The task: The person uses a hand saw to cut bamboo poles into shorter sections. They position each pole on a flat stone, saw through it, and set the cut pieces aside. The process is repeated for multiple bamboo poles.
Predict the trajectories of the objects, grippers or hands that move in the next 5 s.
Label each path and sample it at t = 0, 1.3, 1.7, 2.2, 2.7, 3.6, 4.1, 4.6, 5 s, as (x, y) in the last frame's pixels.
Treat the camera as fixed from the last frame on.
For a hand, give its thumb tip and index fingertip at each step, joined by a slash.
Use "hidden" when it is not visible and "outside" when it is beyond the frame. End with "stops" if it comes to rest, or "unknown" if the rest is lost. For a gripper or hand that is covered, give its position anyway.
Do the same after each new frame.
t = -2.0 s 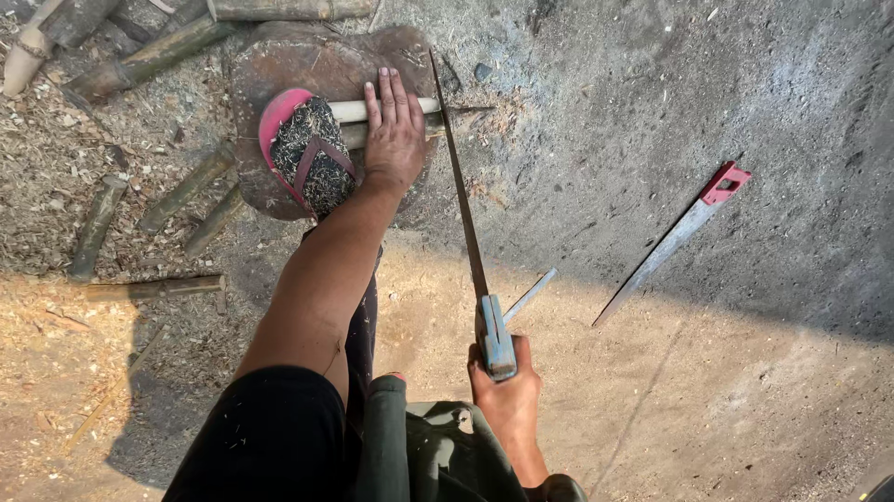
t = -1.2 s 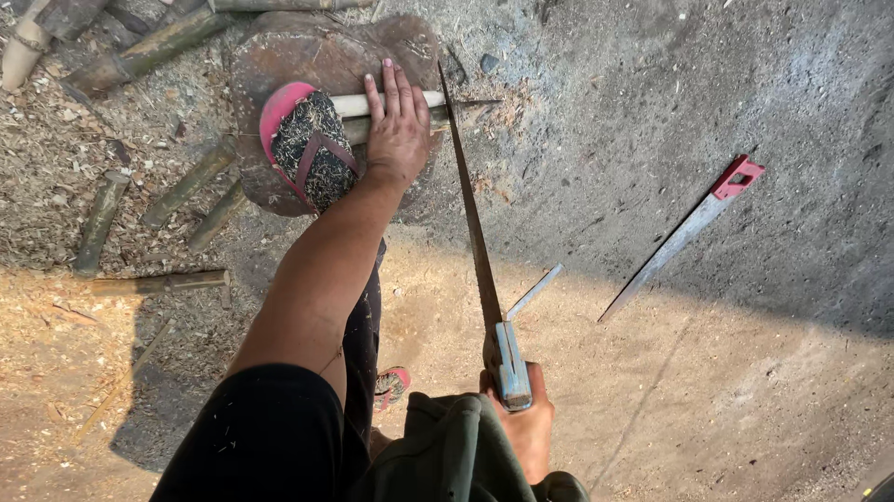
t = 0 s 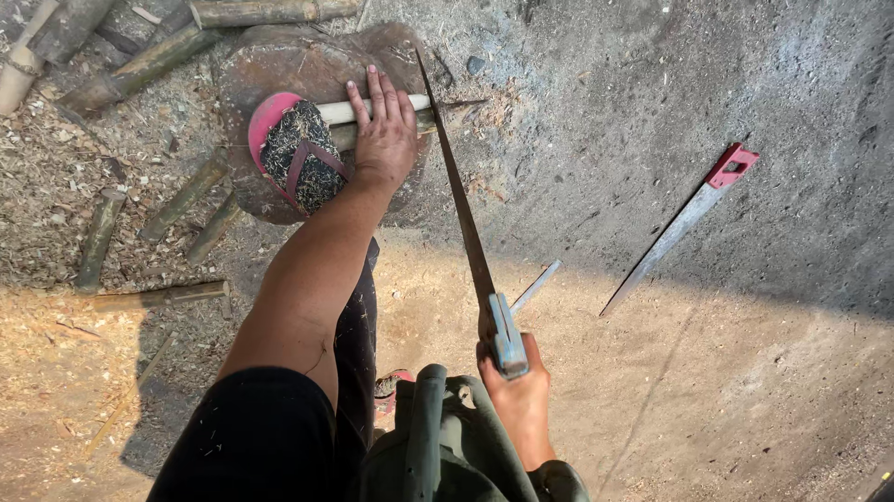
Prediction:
hand saw with blue handle: (475, 251) (477, 207) (458, 160) (467, 173) (479, 250) (458, 237) (470, 243) (483, 275) (470, 213)
left hand: (400, 131)/(397, 89) (402, 124)/(401, 81) (400, 123)/(395, 81) (403, 118)/(392, 69) (403, 120)/(394, 69) (390, 125)/(393, 76) (389, 106)/(389, 59) (402, 112)/(392, 60) (388, 111)/(400, 60)
right hand: (484, 341)/(496, 329) (481, 311)/(499, 300) (471, 276)/(489, 273) (475, 289)/(493, 283) (484, 313)/(502, 307) (470, 316)/(484, 308) (475, 330)/(493, 316) (491, 334)/(499, 316) (474, 301)/(489, 295)

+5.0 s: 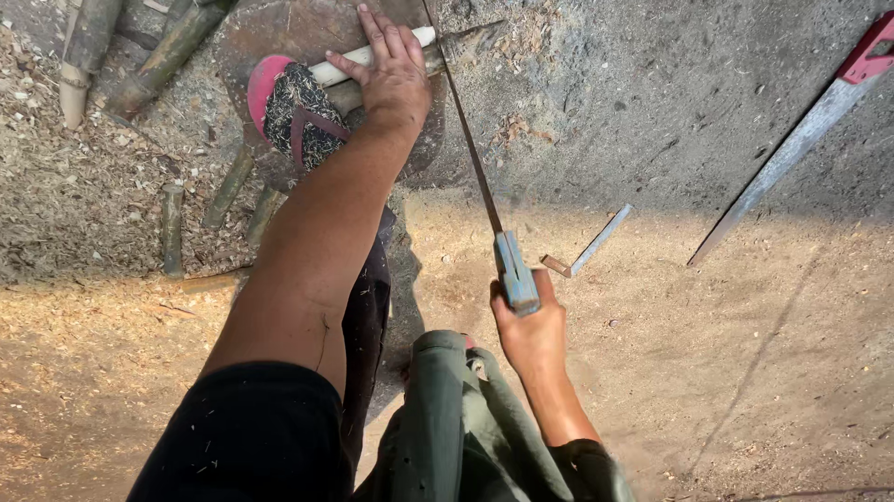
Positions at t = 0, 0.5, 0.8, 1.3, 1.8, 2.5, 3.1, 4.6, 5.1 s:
hand saw with blue handle: (482, 181) (494, 197) (468, 108) (515, 167) (553, 130) outside (350, 23) outside outside
pale peeled stick: (358, 59) (358, 59) (358, 59) (378, 50) (259, 102) outside outside outside (95, 422)
short bamboo piece with splintered end: (352, 95) (352, 95) (352, 95) (374, 86) (276, 132) outside outside hidden hidden
short olive bamboo section: (228, 187) (228, 187) (228, 187) (228, 187) (228, 187) (228, 187) (228, 187) outside hidden
short olive bamboo section: (261, 216) (261, 216) (261, 216) (261, 216) (261, 216) (261, 216) (261, 216) outside hidden
short brown bamboo section: (217, 280) (217, 280) (217, 280) (217, 280) (217, 280) (217, 280) (217, 280) (217, 280) (184, 277)
left hand: (397, 80)/(402, 21) (410, 66)/(398, 11) (405, 60)/(393, 5) (409, 52)/outside (418, 74)/(421, 26) (119, 190)/(50, 165) outside outside (192, 257)/(199, 261)
right hand: (492, 278)/(512, 271) (509, 302)/(525, 293) (493, 234)/(510, 224) (515, 280)/(528, 278) (550, 234)/(564, 230) (402, 127)/(422, 112) (388, 182)/(421, 120) outside (165, 177)/(157, 156)

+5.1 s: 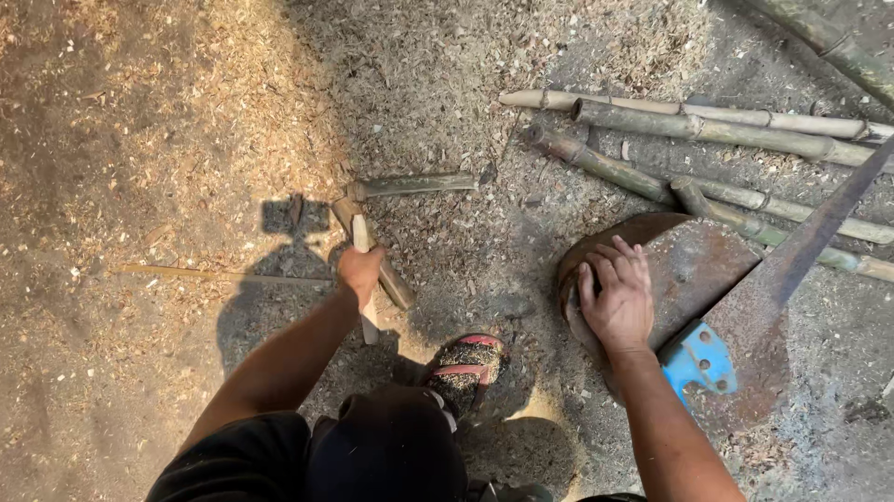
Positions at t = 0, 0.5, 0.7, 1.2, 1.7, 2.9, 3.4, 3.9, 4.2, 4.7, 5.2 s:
hand saw with blue handle: (768, 286) (768, 286) (768, 286) (768, 286) (768, 286) (768, 286) (768, 286) (814, 312) (851, 350) outside outside
pale peeled stick: (365, 279) (397, 217) (410, 229) (498, 16) (663, 163) (585, 141) (588, 152) (669, 145) (676, 223) (619, 359) (678, 317)
short green bamboo section: (412, 184) (465, 188) (467, 187) outside hidden hidden hidden hidden hidden hidden hidden
short brown bamboo section: (377, 257) (445, 219) (446, 232) outside hidden outside stops
long green bamboo pole: (824, 255) (824, 255) (824, 255) (824, 255) (824, 255) (878, 262) outside outside outside outside outside
left hand: (386, 254)/(375, 258) (439, 232)/(442, 213) (449, 252)/(447, 227) (565, 17)/outside (684, 180)/(724, 175) (617, 168)/(624, 155) (645, 189)/(632, 161) (694, 207)/(684, 182) (707, 284)/(683, 246) (670, 419)/(726, 372) (722, 384)/(733, 348)
right hand: (591, 263)/(597, 253) (601, 266)/(605, 259) (599, 259)/(605, 252) (608, 263)/(616, 257) (622, 260)/(628, 254) (627, 282)/(634, 278) (634, 280)/(639, 273) (713, 408)/(759, 409) (716, 439)/(760, 441) outside outside

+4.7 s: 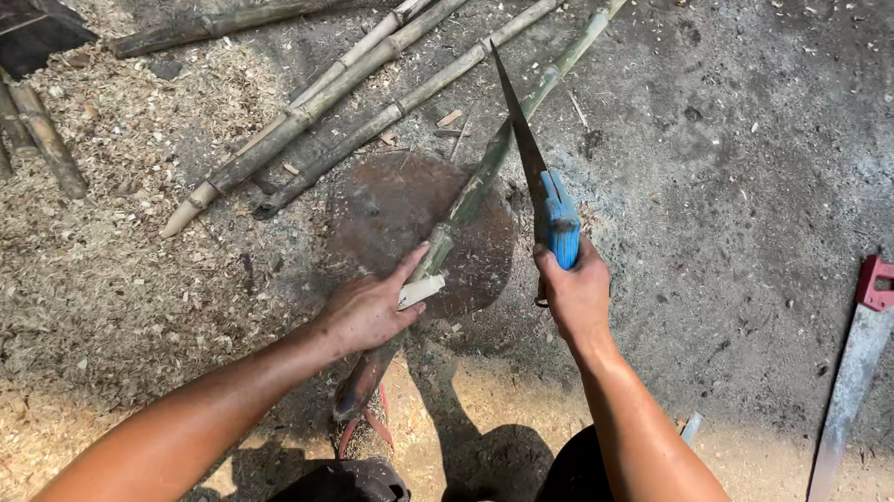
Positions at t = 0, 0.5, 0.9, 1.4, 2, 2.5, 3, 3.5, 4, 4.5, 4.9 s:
hand saw with blue handle: (538, 167) (595, 159) (544, 155) (447, 143) (357, 223) (387, 237) (387, 239) (399, 241) (399, 243) (444, 281) (422, 262)
pale peeled stick: (370, 310) (372, 249) (169, 371) (265, 221) (247, 290) (290, 300) (243, 324) (240, 343) (238, 364) stops
long green bamboo pole: (510, 132) (518, 153) (460, 161) (485, 45) (414, 111) (407, 113) (407, 113) (430, 104) (428, 103) stops
left hand: (416, 310)/(415, 246) (421, 255)/(406, 228) (281, 348)/(256, 325) (334, 218)/(305, 203) (284, 281)/(267, 264) (337, 277)/(295, 242) (310, 310)/(299, 248) (334, 255)/(335, 255) stops
right hand: (540, 247)/(549, 246) (603, 244)/(606, 252) (575, 272)/(580, 264) (487, 256)/(492, 257) (395, 301)/(413, 298) (413, 309)/(425, 301) (405, 309)/(428, 298) (424, 321)/(449, 313) (425, 337)/(447, 331) (439, 349)/(451, 328) (437, 345)/(452, 328)

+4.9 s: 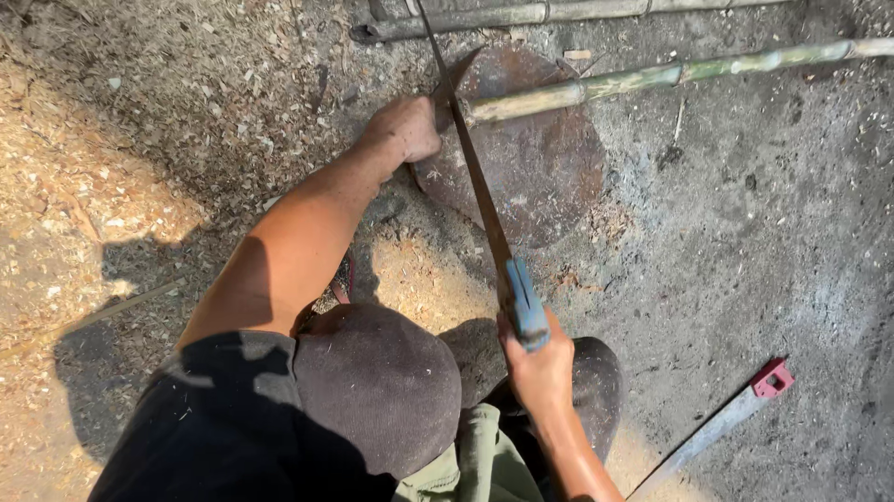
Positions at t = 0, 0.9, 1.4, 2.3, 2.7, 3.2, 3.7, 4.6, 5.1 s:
hand saw with blue handle: (487, 209) (504, 278) (520, 263) (507, 239) (503, 272) (500, 275) (495, 283) (489, 277) (487, 291)
long green bamboo pole: (664, 75) (670, 95) (688, 74) (701, 60) (694, 102) (703, 113) (698, 116) (701, 115) (703, 123)
left hand: (423, 147)/(425, 151) (422, 149)/(425, 153) (427, 145)/(427, 151) (431, 147)/(434, 143) (426, 148)/(432, 141) (425, 144)/(432, 134) (427, 144)/(431, 140) (428, 132)/(433, 126) (421, 131)/(429, 126)
right hand: (500, 314)/(517, 304) (506, 345)/(520, 327) (526, 369)/(536, 355) (514, 359)/(529, 348) (509, 367)/(527, 354) (502, 363)/(519, 352) (494, 367)/(516, 346) (487, 372)/(514, 342) (484, 385)/(509, 353)

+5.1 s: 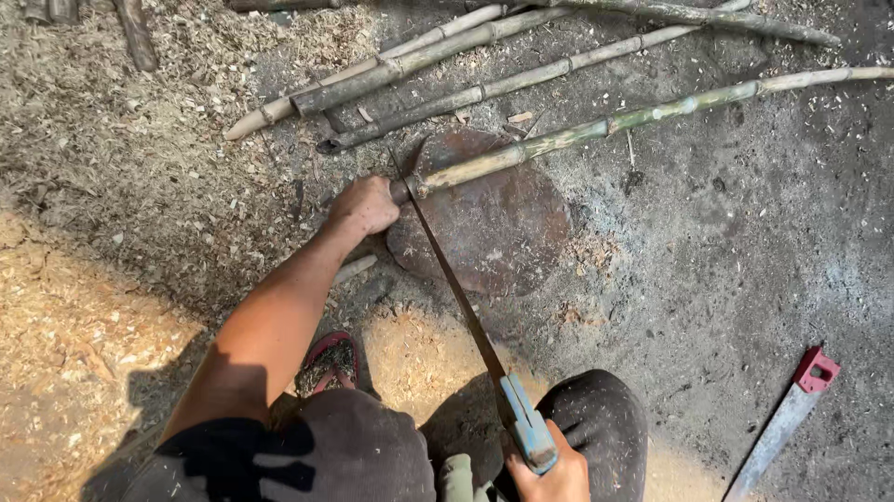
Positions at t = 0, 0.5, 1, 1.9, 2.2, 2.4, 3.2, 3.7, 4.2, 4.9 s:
hand saw with blue handle: (475, 323) (473, 333) (441, 270) (420, 200) (453, 269) (424, 213) (442, 257) (452, 268) (433, 250) (516, 223)
long green bamboo pole: (608, 125) (592, 131) (605, 138) (616, 134) (615, 126) (615, 128) (612, 142) (614, 133) (626, 191) (626, 191)
dark brown bamboo stub: hidden hidden hidden hidden hidden hidden hidden hidden (400, 218) (451, 187)
left hand: (380, 200)/(386, 193) (376, 205)/(376, 197) (381, 211)/(383, 207) (381, 211)/(385, 201) (383, 211)/(388, 200) (380, 210)/(387, 201) (385, 216)/(387, 203) (392, 218)/(386, 185) (399, 250)/(394, 208) (447, 200)/(445, 179)
right hand: (498, 412)/(512, 375) (488, 424)/(508, 395) (482, 376)/(499, 366) (449, 310)/(462, 316) (475, 368)/(488, 360) (460, 326)/(471, 318) (462, 348)/(475, 350) (477, 371)/(490, 354) (448, 345)/(463, 343) (511, 325)/(514, 328)

